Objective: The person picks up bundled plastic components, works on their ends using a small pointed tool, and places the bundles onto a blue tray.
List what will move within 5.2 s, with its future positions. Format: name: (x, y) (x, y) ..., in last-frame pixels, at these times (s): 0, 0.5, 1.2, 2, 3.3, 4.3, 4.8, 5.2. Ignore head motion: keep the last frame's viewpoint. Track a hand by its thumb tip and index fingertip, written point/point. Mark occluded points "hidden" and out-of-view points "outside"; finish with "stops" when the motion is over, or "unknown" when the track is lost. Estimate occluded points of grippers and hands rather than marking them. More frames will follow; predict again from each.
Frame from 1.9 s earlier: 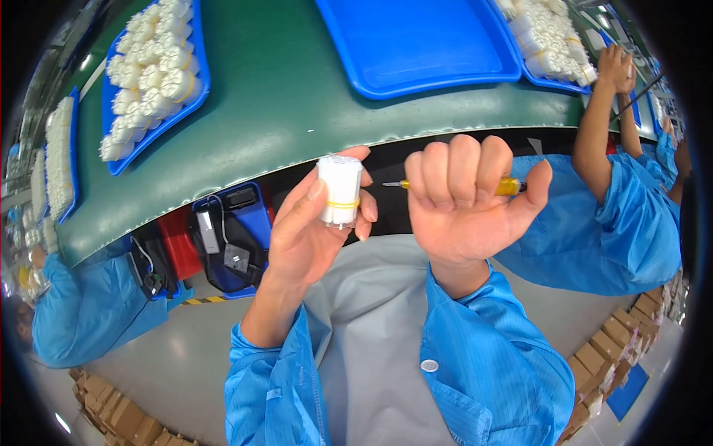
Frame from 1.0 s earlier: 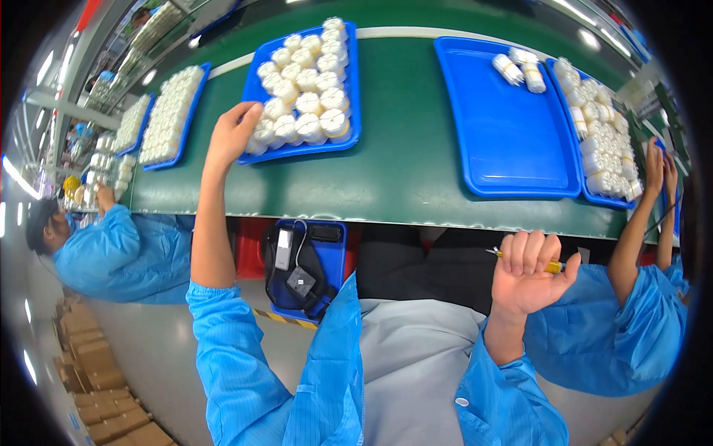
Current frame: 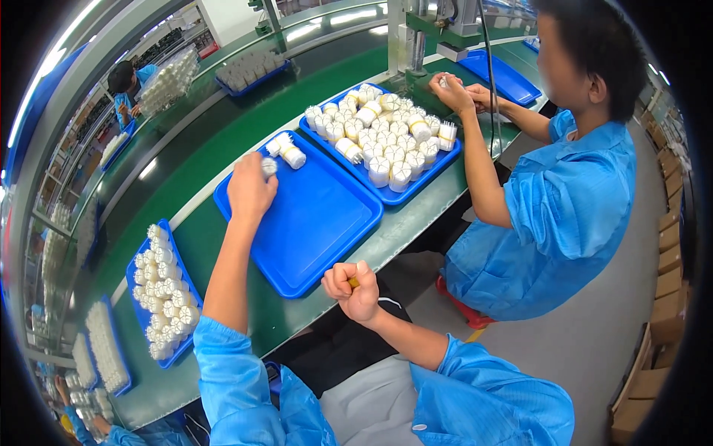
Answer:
white component bundle with yellow band: (267, 167) (242, 297) (241, 300) (297, 346) (299, 379) (315, 389) (317, 364) (298, 351)
yellow-handled pointed tool: (353, 282) (351, 281) (345, 286) (305, 339) (313, 331) stops
left hand: (266, 177)/(260, 159) (240, 295)/(233, 287) (245, 296)/(239, 293) (291, 360)/(273, 329) (302, 384)/(289, 362) (319, 370)/(294, 369) (299, 357)/(294, 349) (293, 357)/(277, 335)
right hand: (365, 261)/(351, 292) (363, 256)/(348, 290) (354, 258)/(343, 292) (285, 361)/(276, 336) (323, 323)/(309, 329) stops

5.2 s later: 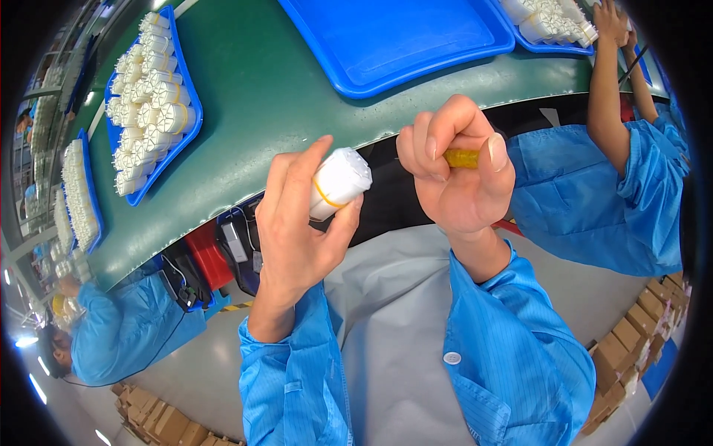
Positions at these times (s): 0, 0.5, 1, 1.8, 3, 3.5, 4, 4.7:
white component bundle with yellow band: (336, 184) (323, 181) (359, 190) (352, 189) (370, 155) (348, 216) (79, 229) hidden
yellow-handled pointed tool: (455, 158) (456, 159) (475, 175) (472, 164) (523, 151) (508, 203) (488, 250) (557, 153)
left hand: (348, 197)/(337, 147) (346, 188)/(314, 143) (367, 202)/(354, 151) (363, 201)/(361, 166) (355, 161)/(362, 125) (333, 232)/(345, 174) (81, 243)/(67, 205) (86, 113)/(81, 116)
right hand: (501, 144)/(438, 151) (509, 144)/(441, 151) (579, 163)/(498, 199) (568, 139)/(502, 178) (555, 126)/(504, 169) (546, 169)/(494, 221) (553, 215)/(502, 253) (584, 124)/(548, 154)

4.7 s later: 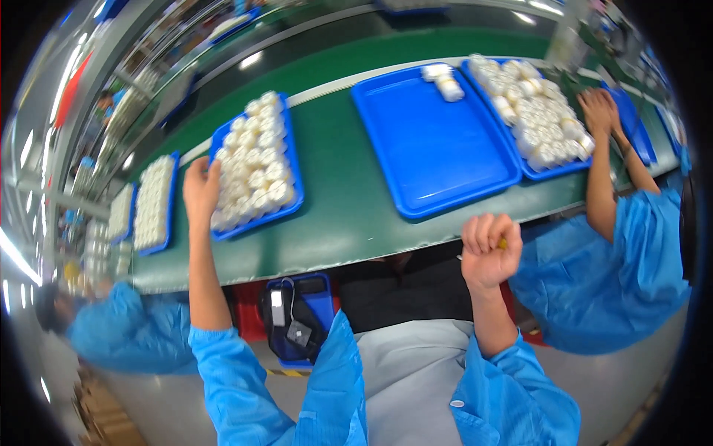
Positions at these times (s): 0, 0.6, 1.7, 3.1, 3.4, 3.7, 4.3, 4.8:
white component bundle with yellow band: (450, 88) (466, 92) (369, 206) (376, 268) (378, 264) (388, 268) (405, 294) (399, 282)
yellow-handled pointed tool: (500, 243) (514, 207) (513, 224) (439, 246) (443, 243) (453, 240) stops
left hand: (216, 162)/(206, 160) (446, 95)/(468, 88) (368, 210)/(366, 192) (383, 268)/(394, 250) (376, 272)/(395, 251) (373, 296)/(392, 243) (425, 298)/(423, 280) (401, 281)/(410, 266)
right hand: (515, 223)/(496, 245) (506, 187)/(495, 215) (505, 202)/(500, 229) (476, 218)/(447, 252) (479, 215)/(449, 249) (495, 213)/(463, 245) unknown

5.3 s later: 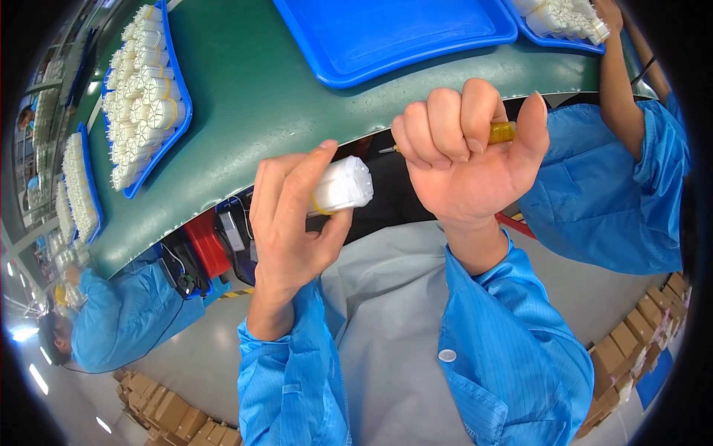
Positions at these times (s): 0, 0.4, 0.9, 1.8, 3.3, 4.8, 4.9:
white component bundle with yellow band: (339, 187) (331, 186) (333, 191) (83, 185) hidden hidden hidden
white component bundle with yellow band: outside outside outside outside outside (269, 118) (267, 117)
yellow-handled pointed tool: (465, 142) (462, 144) (461, 158) (456, 191) hidden (348, 132) (360, 123)
left hand: (335, 197)/(335, 152) (345, 199)/(325, 153) (334, 198)/(338, 164) (82, 185)/(76, 179) (77, 190)/(80, 185) (277, 124)/(255, 107) (272, 125)/(250, 109)

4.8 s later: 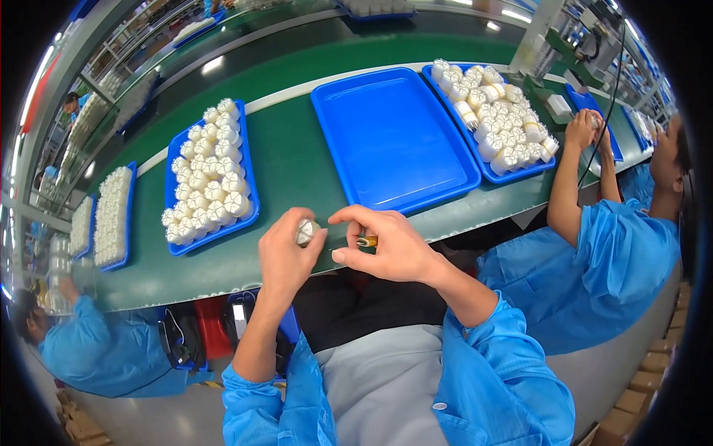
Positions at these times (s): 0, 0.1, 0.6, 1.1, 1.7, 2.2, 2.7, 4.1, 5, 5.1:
white component bundle with yellow band: (305, 232) (307, 230) (331, 251) (327, 259) (328, 264) (349, 279) (365, 285) (351, 275) stops
yellow-handled pointed tool: (367, 241) (373, 237) (367, 252) (358, 253) (384, 245) (400, 239) (398, 243) (418, 267) (398, 251) (400, 250)
left hand: (324, 235)/(314, 222) (321, 235)/(310, 222) (321, 248)/(320, 234) (342, 271)/(328, 240) (324, 275)/(332, 245) (360, 309)/(344, 275) (376, 301)/(376, 290) (354, 284)/(349, 258) (357, 281)/(347, 258) (359, 282)/(348, 258)
right hand: (340, 255)/(337, 224) (346, 254)/(342, 223) (336, 267)/(332, 233) (333, 272)/(336, 242) (354, 251)/(351, 235) (377, 235)/(366, 234) (370, 242)/(364, 237) (468, 242)/(428, 281) (430, 216)/(410, 256) (432, 214)/(411, 255)

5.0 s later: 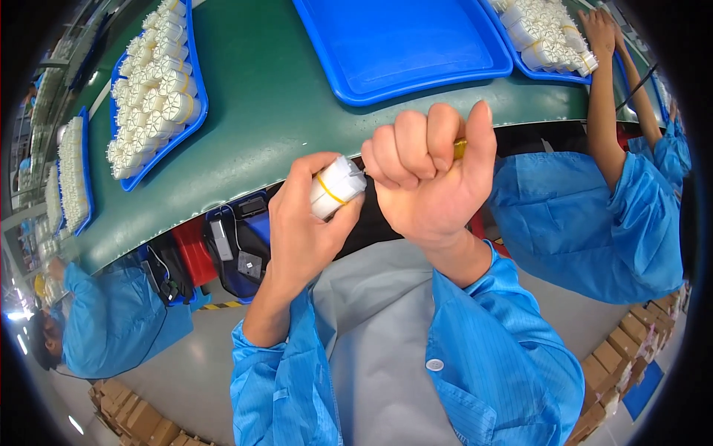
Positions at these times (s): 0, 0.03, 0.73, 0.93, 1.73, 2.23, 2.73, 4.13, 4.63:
white component bundle with yellow band: (335, 186) (337, 187) (340, 200) (340, 200) (333, 193) (338, 199) (323, 193) hidden hidden
yellow-handled pointed tool: (429, 156) (432, 155) (442, 181) (439, 185) (439, 169) (423, 165) (434, 146) (564, 87) (594, 114)
blue tray filled with white bundles: (540, 36) (540, 36) (540, 36) (540, 36) (540, 36) (540, 36) (540, 36) (540, 36) (540, 17)
left hand: (353, 194)/(338, 160) (356, 196)/(339, 160) (365, 209)/(352, 164) (363, 207)/(351, 164) (352, 201)/(343, 157) (355, 205)/(343, 160) (300, 177)/(329, 154) (93, 93)/(82, 86) (360, 34)/(312, 12)
right hand: (489, 106)/(448, 168) (492, 104)/(450, 165) (518, 148)/(458, 202) (508, 149)/(453, 202) (515, 129)/(463, 182) (476, 119)/(435, 180) (498, 100)/(460, 152) (536, 53)/(524, 62) (591, 89)/(586, 88)

